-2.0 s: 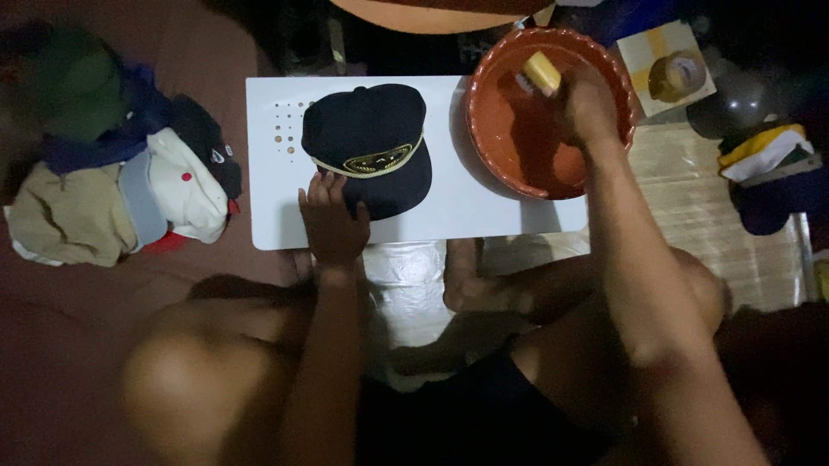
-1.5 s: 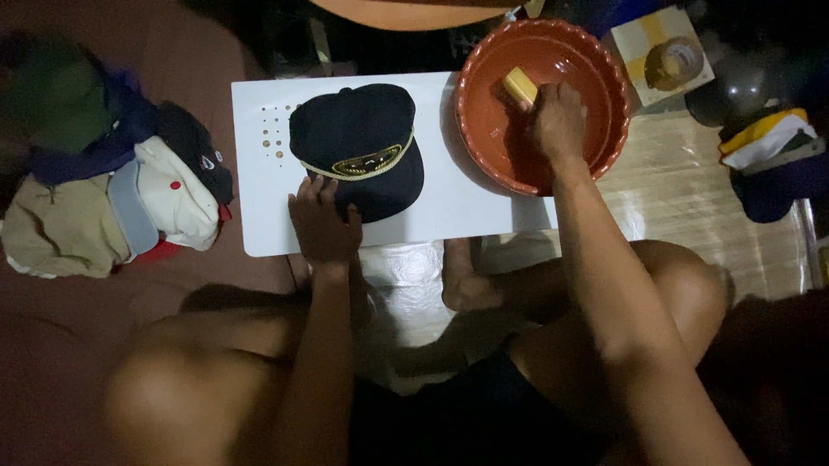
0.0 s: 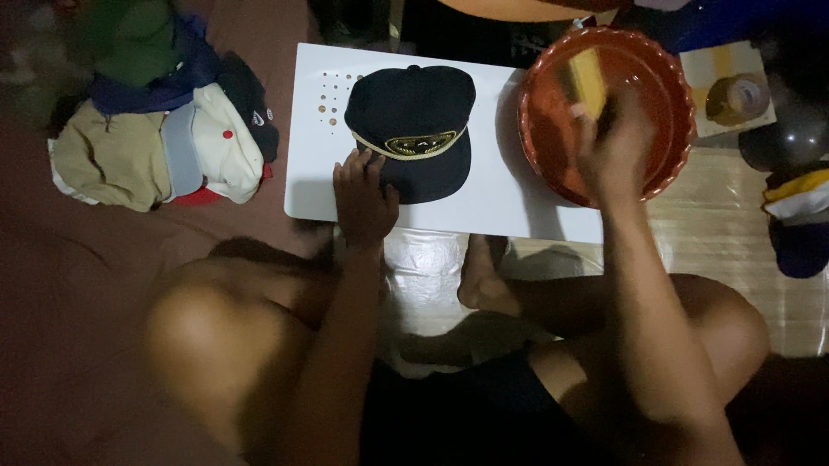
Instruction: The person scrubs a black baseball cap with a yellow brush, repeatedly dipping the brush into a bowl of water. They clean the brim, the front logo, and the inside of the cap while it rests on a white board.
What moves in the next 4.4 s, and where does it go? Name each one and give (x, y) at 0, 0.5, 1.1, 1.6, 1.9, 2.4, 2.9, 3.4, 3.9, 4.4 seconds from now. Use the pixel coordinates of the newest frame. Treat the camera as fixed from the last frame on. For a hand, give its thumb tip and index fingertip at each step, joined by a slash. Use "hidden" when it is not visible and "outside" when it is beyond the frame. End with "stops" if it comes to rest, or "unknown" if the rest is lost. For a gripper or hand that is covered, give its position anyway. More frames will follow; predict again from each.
yellow scrub brush: (588, 83) (431, 172) (405, 200) (423, 187) (463, 167) (440, 181) (420, 195) (408, 201) (400, 206) (424, 208)
right hand: (575, 106)/(600, 94) (432, 189)/(443, 169) (433, 201)/(440, 175) (421, 211)/(438, 189) (461, 184)/(473, 162) (442, 196)/(449, 173) (422, 213)/(429, 183) (406, 215)/(414, 190) (421, 209)/(417, 186) (427, 225)/(426, 195)

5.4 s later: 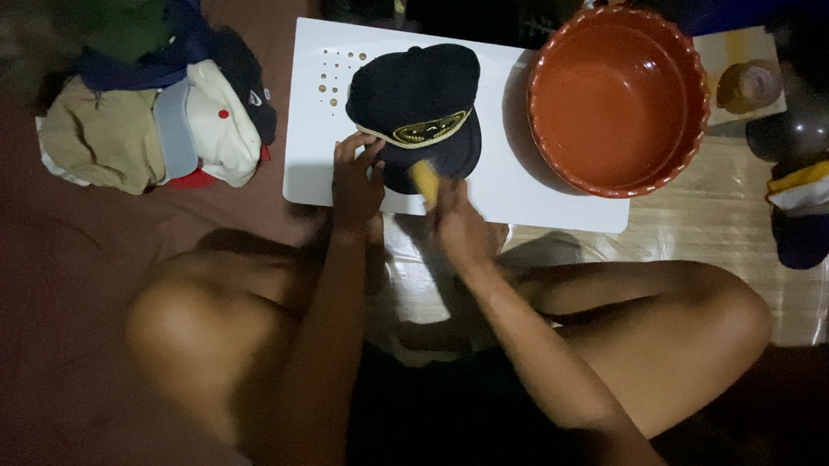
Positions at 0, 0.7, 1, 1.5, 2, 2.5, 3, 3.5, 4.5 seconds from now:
yellow scrub brush: (426, 183) (415, 192) (483, 142) (471, 134) (410, 179) (416, 184) (421, 179) (403, 154) (401, 158)
left hand: (383, 161)/(386, 141) (379, 159)/(384, 142) (380, 159)/(383, 139) (380, 159)/(384, 138) (378, 160)/(381, 141) (390, 164)/(384, 142) (403, 184)/(380, 139) (413, 190)/(376, 130) (409, 189)/(386, 126)
right hand: (432, 236)/(443, 184) (426, 214)/(422, 187) (478, 170)/(496, 135) (468, 162)/(486, 128) (417, 206)/(421, 167) (422, 206)/(423, 174) (422, 201)/(427, 166) (414, 179)/(412, 145) (411, 179)/(412, 154)

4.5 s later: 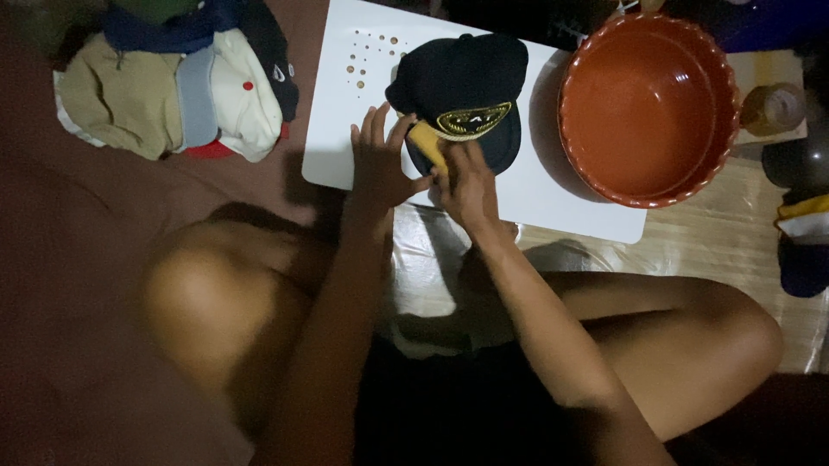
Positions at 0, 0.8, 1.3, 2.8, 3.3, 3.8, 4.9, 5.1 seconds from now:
yellow scrub brush: (427, 145) (489, 164) (468, 174) (478, 163) (503, 152) (512, 148) (486, 169) (515, 153)
left hand: (429, 179)/(414, 111) (422, 154)/(412, 116) (423, 153)/(411, 116) (418, 151)/(411, 113) (419, 151)/(413, 112) (415, 148)/(411, 112) (410, 145)/(415, 124) (421, 156)/(415, 124)
right hand: (435, 168)/(439, 142) (483, 178)/(499, 167) (470, 197)/(480, 171) (484, 212)/(491, 181) (494, 198)/(508, 167) (505, 190)/(526, 162) (483, 197)/(497, 170) (501, 187)/(522, 168)

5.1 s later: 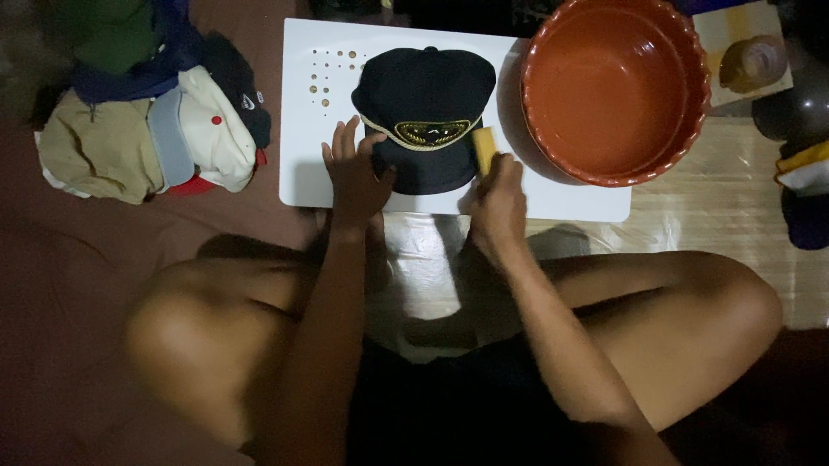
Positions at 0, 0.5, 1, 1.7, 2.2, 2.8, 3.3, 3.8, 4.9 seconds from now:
yellow scrub brush: (484, 150) (478, 155) (452, 174) (494, 150) (487, 149) (448, 159) (386, 152) (438, 154) (430, 168)
left hand: (395, 165)/(383, 136) (414, 176)/(378, 130) (411, 178)/(378, 132) (417, 174)/(378, 130) (390, 177)/(385, 134) (401, 177)/(381, 127) stops
right hand: (476, 186)/(495, 164) (482, 183)/(493, 155) (452, 201)/(463, 175) (506, 181)/(511, 155) (483, 195)/(499, 165) (454, 211)/(461, 166) (399, 179)/(395, 146) (444, 185)/(452, 154) (438, 201)/(442, 166)

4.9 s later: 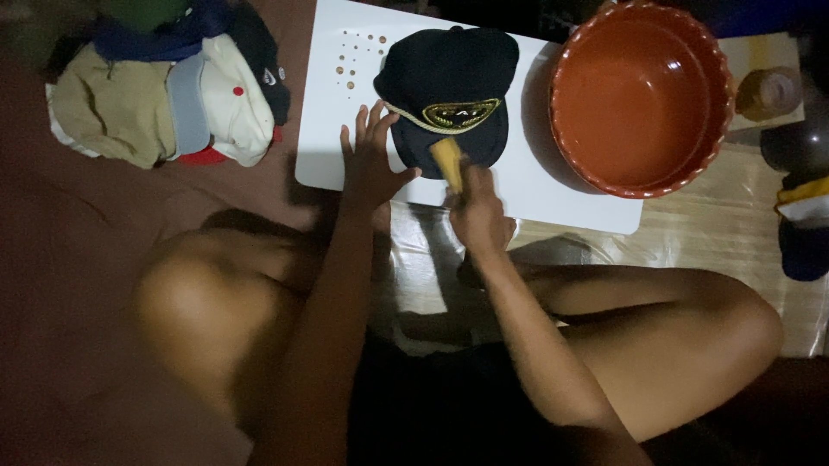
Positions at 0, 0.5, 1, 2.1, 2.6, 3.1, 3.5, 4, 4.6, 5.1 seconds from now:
yellow scrub brush: (448, 163) (458, 163) (471, 170) (429, 169) (435, 167) (468, 152) (510, 143) (467, 159) (482, 152) (439, 156)
right hand: (453, 197)/(461, 163) (459, 197)/(468, 167) (471, 207)/(482, 182) (438, 196)/(438, 166) (448, 195)/(447, 167) (471, 186)/(480, 148) (508, 169)/(526, 139) (474, 190)/(480, 149) (481, 179)/(495, 153) (437, 193)/(455, 151)

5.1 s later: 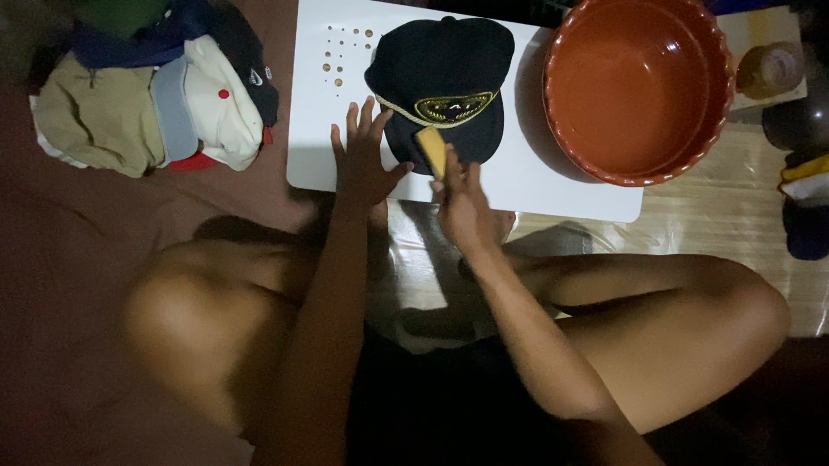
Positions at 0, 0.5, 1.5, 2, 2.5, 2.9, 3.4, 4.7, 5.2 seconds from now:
yellow scrub brush: (433, 150) (427, 155) (447, 154) (499, 69) (620, 9) (631, 68) (620, 68) (680, 47) (599, 46)
left hand: (410, 163)/(391, 107) (412, 167)/(391, 110) (408, 167)/(388, 108) (406, 175)/(396, 106) (404, 176)/(396, 112) (406, 177)/(401, 112) (406, 175)/(400, 109) (408, 171)/(399, 110) (385, 88)/(357, 56)
right hand: (433, 188)/(449, 144) (429, 195)/(440, 146) (456, 190)/(463, 146) (491, 108)/(520, 64) (620, 59)/(635, 13) (635, 77)/(638, 81) (616, 84)/(630, 79) (685, 61)/(694, 51) (595, 71)/(620, 55)

